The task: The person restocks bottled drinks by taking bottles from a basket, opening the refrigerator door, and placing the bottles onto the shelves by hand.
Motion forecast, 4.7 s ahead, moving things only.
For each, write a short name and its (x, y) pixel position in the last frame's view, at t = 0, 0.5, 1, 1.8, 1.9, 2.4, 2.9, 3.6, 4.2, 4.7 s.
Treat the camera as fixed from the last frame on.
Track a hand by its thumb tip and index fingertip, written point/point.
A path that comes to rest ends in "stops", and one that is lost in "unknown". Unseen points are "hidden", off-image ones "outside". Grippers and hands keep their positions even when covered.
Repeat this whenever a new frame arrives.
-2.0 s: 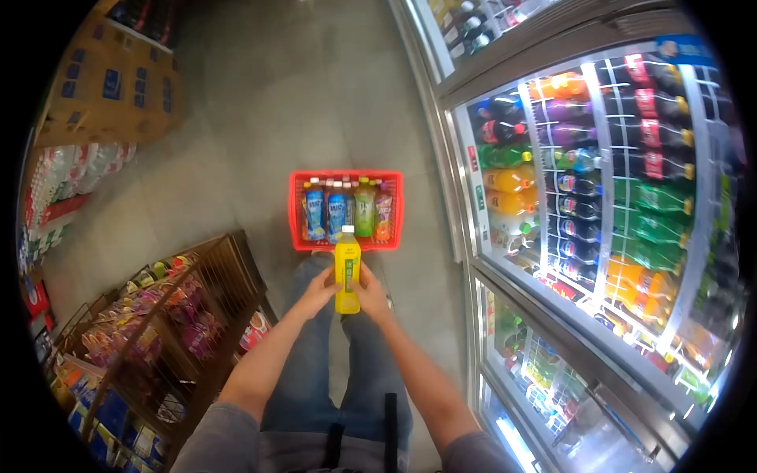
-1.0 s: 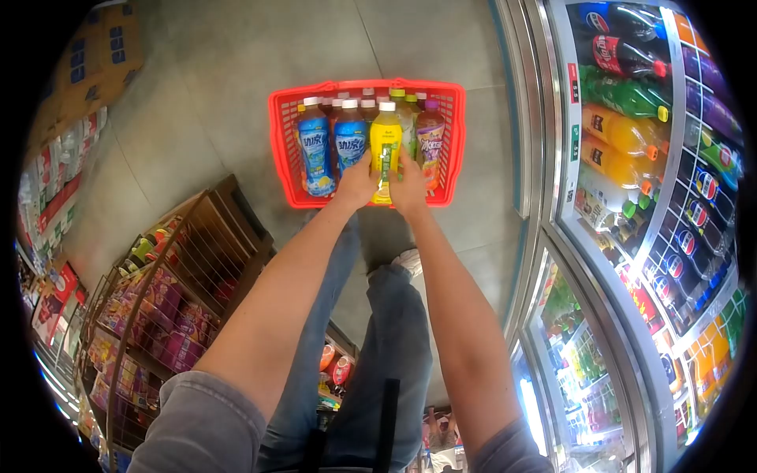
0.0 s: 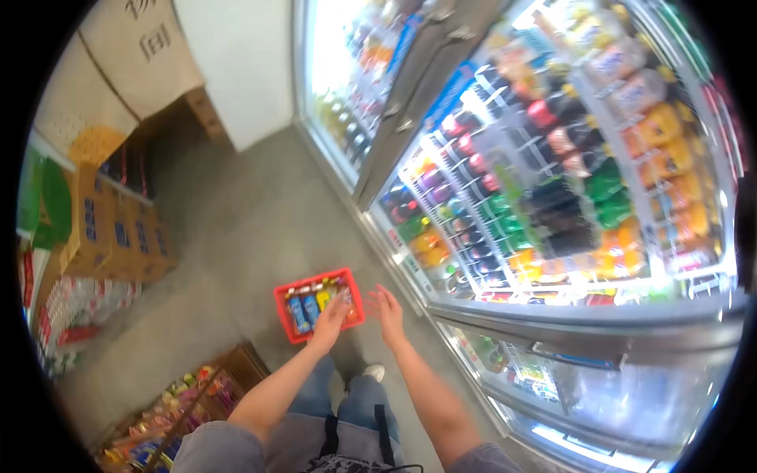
fogged glass refrigerator door: (591, 384) (591, 384) (672, 386) (651, 412) (652, 432) outside hidden hidden hidden hidden
left hand: (344, 307)/(343, 296) (527, 331)/(530, 303) (594, 395)/(600, 373) (591, 407)/(594, 393) (591, 406)/(594, 395) outside outside (594, 398)/(595, 390) (582, 386)/(588, 374) (588, 382)/(592, 369)
right hand: (382, 295)/(378, 288) (561, 358)/(564, 337) (622, 386)/(620, 373) (596, 421)/(589, 411) (583, 447)/(575, 436) outside outside/(633, 457) (615, 404)/(613, 392) (589, 446)/(586, 435) (584, 428)/(582, 418)

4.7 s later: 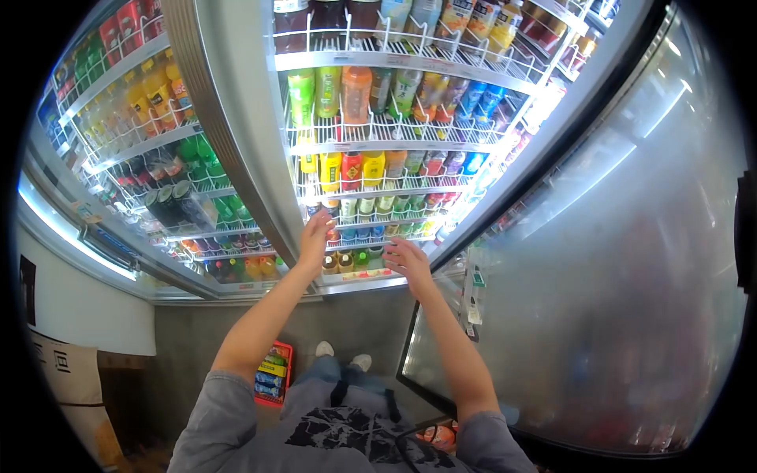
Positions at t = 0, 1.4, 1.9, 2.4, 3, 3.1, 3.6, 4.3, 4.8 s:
yellow drink bottle with white cap: (330, 171) (333, 175) (341, 195) (353, 221) (324, 237) (311, 246) (244, 321) (200, 374) (220, 389)
left hand: (327, 226)/(326, 212) (340, 180)/(331, 164) (341, 191)/(329, 173) (346, 195)/(343, 188) (306, 265)/(303, 234) (299, 280)/(292, 246) (241, 353)/(229, 326) (197, 396)/(189, 381) (220, 400)/(216, 393)
right hand: (401, 246)/(393, 240) (343, 178)/(343, 168) (353, 188)/(348, 179) (351, 220)/(359, 201) (328, 240)/(335, 221) (311, 254)/(319, 231) (243, 341)/(236, 309) (194, 383)/(186, 365) (211, 397)/(203, 386)

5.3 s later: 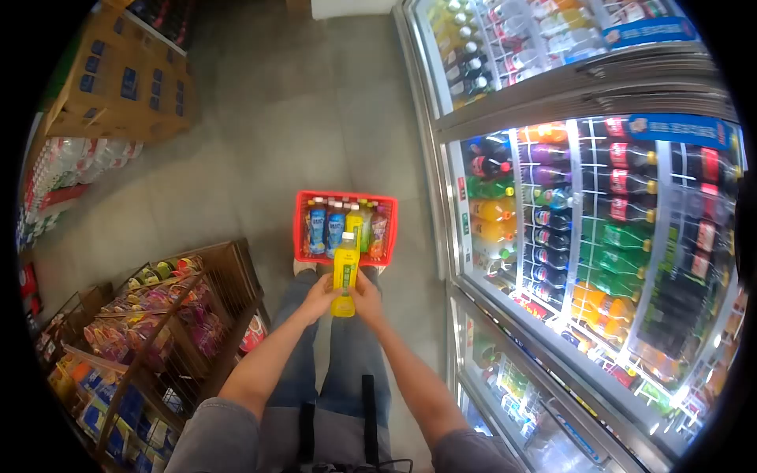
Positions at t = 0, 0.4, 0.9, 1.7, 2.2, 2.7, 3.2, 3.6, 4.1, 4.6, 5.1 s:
yellow drink bottle with white cap: (345, 277) (364, 249) (368, 237) stops
fogged glass refrigerator door: (544, 414) (544, 414) (544, 414) (544, 414) (544, 414) (544, 414) outside outside outside outside hidden
left hand: (342, 290)/(339, 275) (362, 254)/(360, 246) (368, 250)/(364, 240) (363, 265)/(360, 249) (410, 318)/(420, 279) outside/(642, 459) outside outside outside outside outside
right hand: (352, 289)/(356, 268) (370, 255)/(374, 242) (374, 243)/(376, 228) (379, 262)/(382, 253) (499, 318)/(500, 293) (626, 470)/(635, 457) (610, 465)/(611, 454) (613, 457)/(607, 445) outside unknown

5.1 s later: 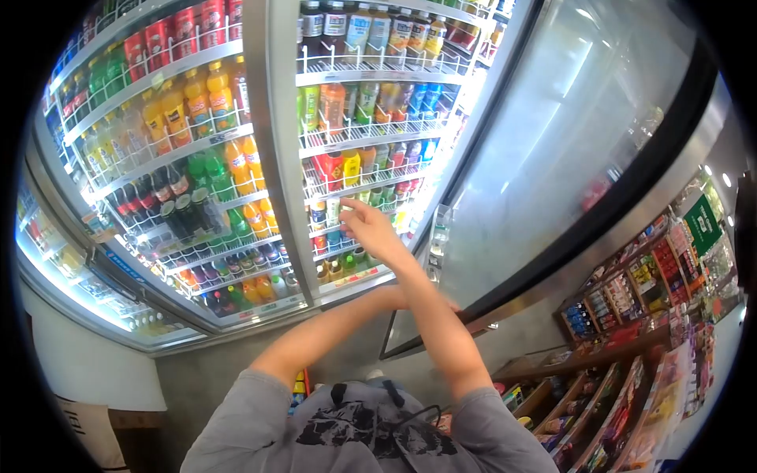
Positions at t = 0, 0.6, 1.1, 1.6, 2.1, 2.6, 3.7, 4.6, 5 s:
red-label tea bottle with yellow cap: (334, 171) (334, 171) (334, 171) (333, 166) (334, 170) (335, 168) (346, 161) (360, 188) (360, 205)
fogged glass refrigerator door: (568, 171) (579, 180) (548, 162) stops
left hand: (441, 299)/(455, 293) (467, 290)/(474, 289) (343, 188)/(340, 181) (330, 165)/(322, 158) (338, 164)/(329, 157) (339, 166)/(329, 156) (348, 169)/(342, 151) (355, 168)/(352, 167) (353, 205)/(351, 195)
right hand: (345, 215)/(342, 202) (375, 191)/(366, 191) (372, 175)/(367, 179) (366, 165)/(360, 166) (378, 177)/(372, 179) (369, 182)/(363, 183) (354, 165)/(357, 155) (365, 189)/(372, 174) (366, 206)/(372, 192)

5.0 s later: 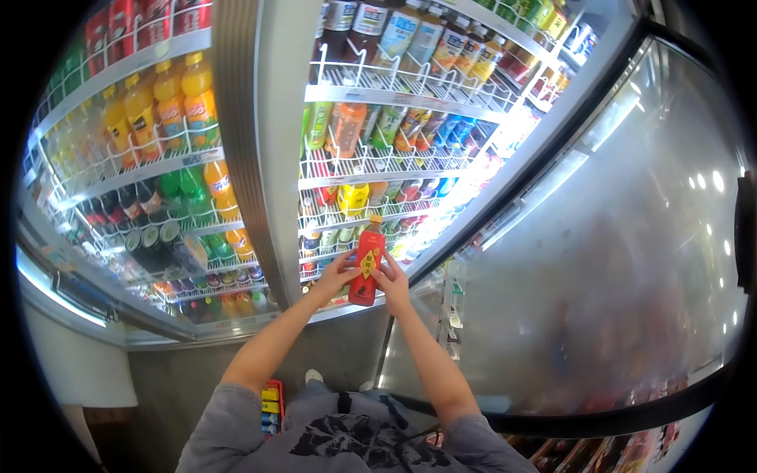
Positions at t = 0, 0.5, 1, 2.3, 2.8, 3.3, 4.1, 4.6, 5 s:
red-label tea bottle with yellow cap: (367, 264) (350, 290) (304, 365) (242, 439) (262, 440) stops
left hand: (359, 270)/(357, 251) (347, 304)/(336, 280) (305, 382)/(284, 360) (238, 454)/(229, 448) (255, 448)/(248, 446) (258, 441)/(257, 442) (260, 441)/(256, 442) (255, 435)/(254, 435) (255, 442)/(254, 439)
right hand: (374, 272)/(383, 251) (362, 300)/(365, 275) (315, 375)/(307, 346) (238, 445)/(230, 434) (255, 441)/(248, 436) (260, 435)/(256, 431) (259, 436)/(255, 432) (252, 427)/(251, 424) (252, 418)/(253, 414)

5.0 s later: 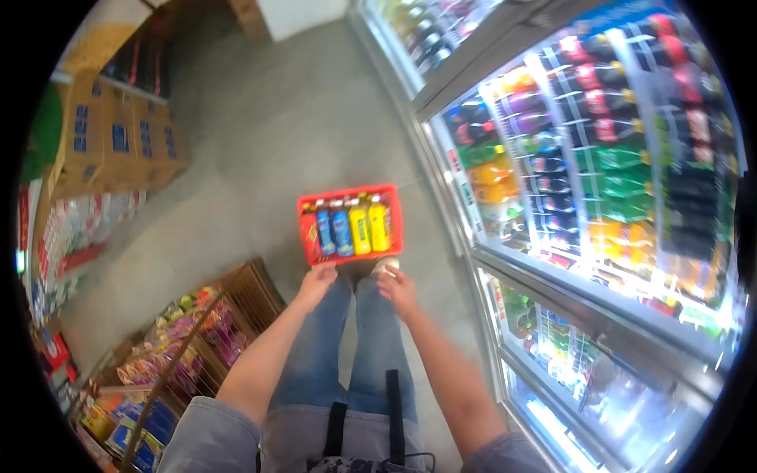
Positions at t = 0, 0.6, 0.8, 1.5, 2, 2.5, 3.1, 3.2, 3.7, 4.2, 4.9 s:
red-label tea bottle with yellow cap: (311, 234) (311, 234) (311, 234) (311, 234) (311, 234) (311, 234) (311, 234) (311, 234) (311, 234) (312, 233) (318, 249)
left hand: (334, 274)/(335, 266) (416, 342)/(425, 323) (444, 388)/(452, 371) (449, 447)/(458, 414) (274, 409)/(287, 380) (243, 341)/(256, 329) (260, 277)/(276, 272) (267, 268)/(286, 267) (293, 234)/(292, 236) (311, 238)/(301, 234) (310, 255)/(308, 246)
right hand: (384, 274)/(384, 267) (514, 382)/(513, 357) (535, 416)/(533, 395) (555, 445)/(553, 424) (489, 452)/(478, 421) (386, 380)/(376, 349) (326, 262)/(324, 257) (327, 256)/(324, 252) (324, 229)/(323, 231) (319, 229)/(318, 233) (321, 251)/(324, 242)

